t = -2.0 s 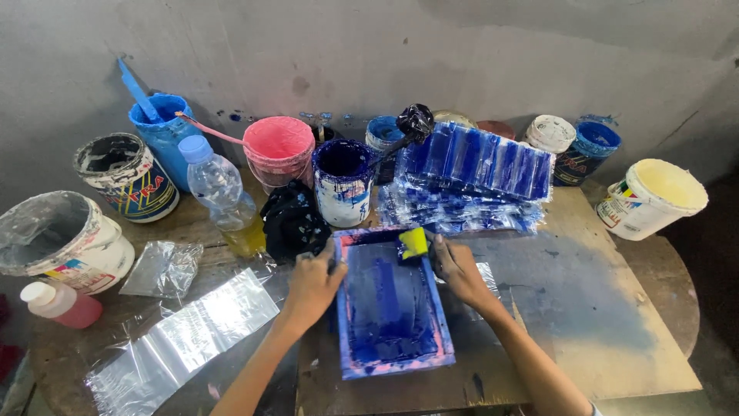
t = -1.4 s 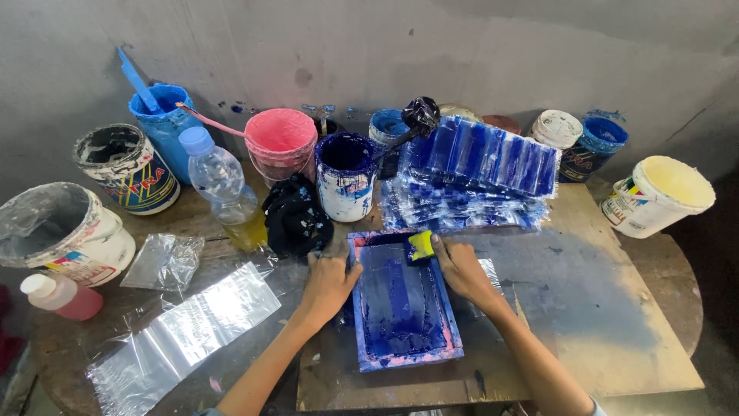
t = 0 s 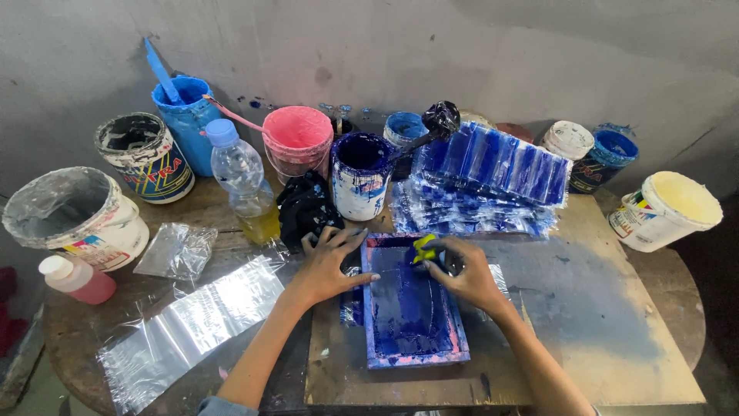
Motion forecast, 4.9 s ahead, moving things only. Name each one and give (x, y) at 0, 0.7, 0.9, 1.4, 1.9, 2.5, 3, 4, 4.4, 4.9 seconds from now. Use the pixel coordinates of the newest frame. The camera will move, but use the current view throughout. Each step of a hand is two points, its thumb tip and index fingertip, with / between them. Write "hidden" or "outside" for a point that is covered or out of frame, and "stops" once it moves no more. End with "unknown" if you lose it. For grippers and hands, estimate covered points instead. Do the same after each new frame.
small yellow squeegee: (424, 250) (416, 253) (409, 249) (405, 250) (400, 273) (405, 323) (398, 242) (399, 286) (403, 305) (413, 260)
right hand: (422, 263)/(421, 247) (437, 253)/(418, 247) (426, 252)/(411, 248) (420, 256)/(410, 252) (420, 279)/(405, 276) (429, 335)/(411, 319) (411, 243)/(404, 242) (416, 288)/(405, 290) (425, 311)/(409, 308) (418, 264)/(416, 256)

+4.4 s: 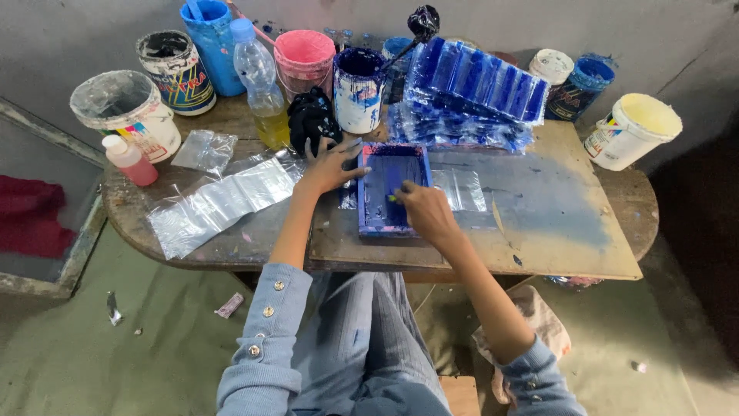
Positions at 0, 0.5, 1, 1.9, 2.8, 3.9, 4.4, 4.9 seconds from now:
small yellow squeegee: (394, 198) (403, 162) (389, 175) (418, 152) (416, 157) stops
left hand: (370, 169)/(362, 150) (367, 173)/(364, 150) (368, 173)/(360, 156) (346, 147)/(353, 146) (351, 170)/(339, 167) (353, 175)/(344, 171) (354, 168)/(347, 163) (357, 176)/(344, 156)
right hand: (411, 200)/(399, 199) (407, 161)/(405, 157) (405, 178)/(394, 178) (427, 150)/(413, 142) (430, 155)/(414, 148) (439, 152)/(424, 145) (439, 159)/(429, 147) (423, 175)/(425, 146)

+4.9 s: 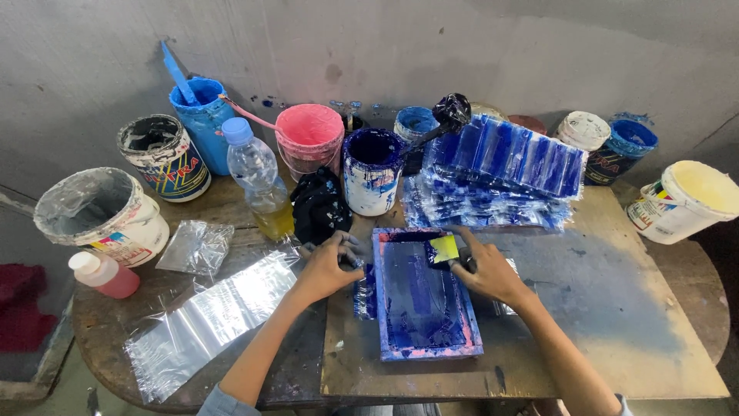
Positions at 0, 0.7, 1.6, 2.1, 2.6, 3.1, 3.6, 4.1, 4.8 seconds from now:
right hand: (450, 271)/(450, 232) (453, 277)/(459, 235) stops

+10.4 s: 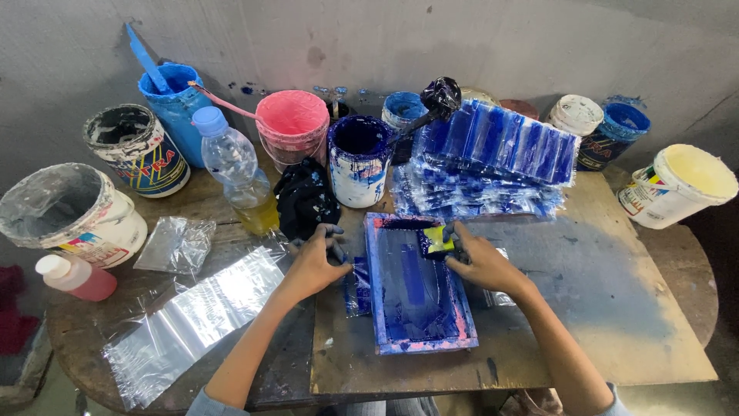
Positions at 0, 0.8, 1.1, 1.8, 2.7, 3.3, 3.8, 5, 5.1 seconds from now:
blue screen printing frame: (419, 283) (419, 283) (419, 283) (419, 284) (421, 285) (436, 279) (468, 249) (425, 282) (427, 282)
left hand: (350, 264)/(340, 233) (351, 266)/(340, 235) (351, 266)/(341, 236) (350, 265)/(342, 236) (351, 264)/(339, 233) (349, 271)/(343, 240) (339, 262)/(339, 246) (357, 256)/(357, 238) (361, 260)/(362, 242)
right hand: (445, 265)/(455, 227) (448, 265)/(456, 229) (447, 265)/(455, 228) (444, 267)/(454, 230) (447, 265)/(457, 228) (463, 251)/(464, 214) (489, 227)/(487, 206) (454, 255)/(459, 225) (454, 257)/(459, 227)

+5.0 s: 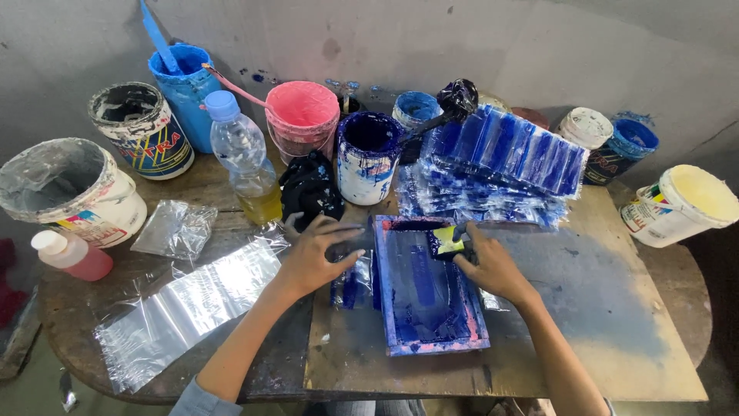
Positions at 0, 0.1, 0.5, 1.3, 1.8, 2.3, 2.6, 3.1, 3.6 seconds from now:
small yellow squeegee: (446, 240) (446, 240) (446, 240) (446, 240) (446, 240) (446, 240) (461, 247) (457, 252) (426, 258)
left hand: (362, 253)/(363, 235) (366, 257)/(368, 239) (370, 267)/(377, 249) (369, 269)/(375, 250) (370, 272)/(377, 251) (381, 278)/(382, 241) (386, 284)/(384, 246) (388, 293)/(384, 246) (387, 290)/(384, 240)
right hand: (456, 259)/(463, 229) (456, 261)/(463, 231) (455, 263)/(465, 230) (456, 262)/(463, 232) (451, 264)/(465, 231) (453, 248)/(459, 227) (452, 250)/(455, 232) (450, 242)/(454, 217) (437, 247)/(431, 233)

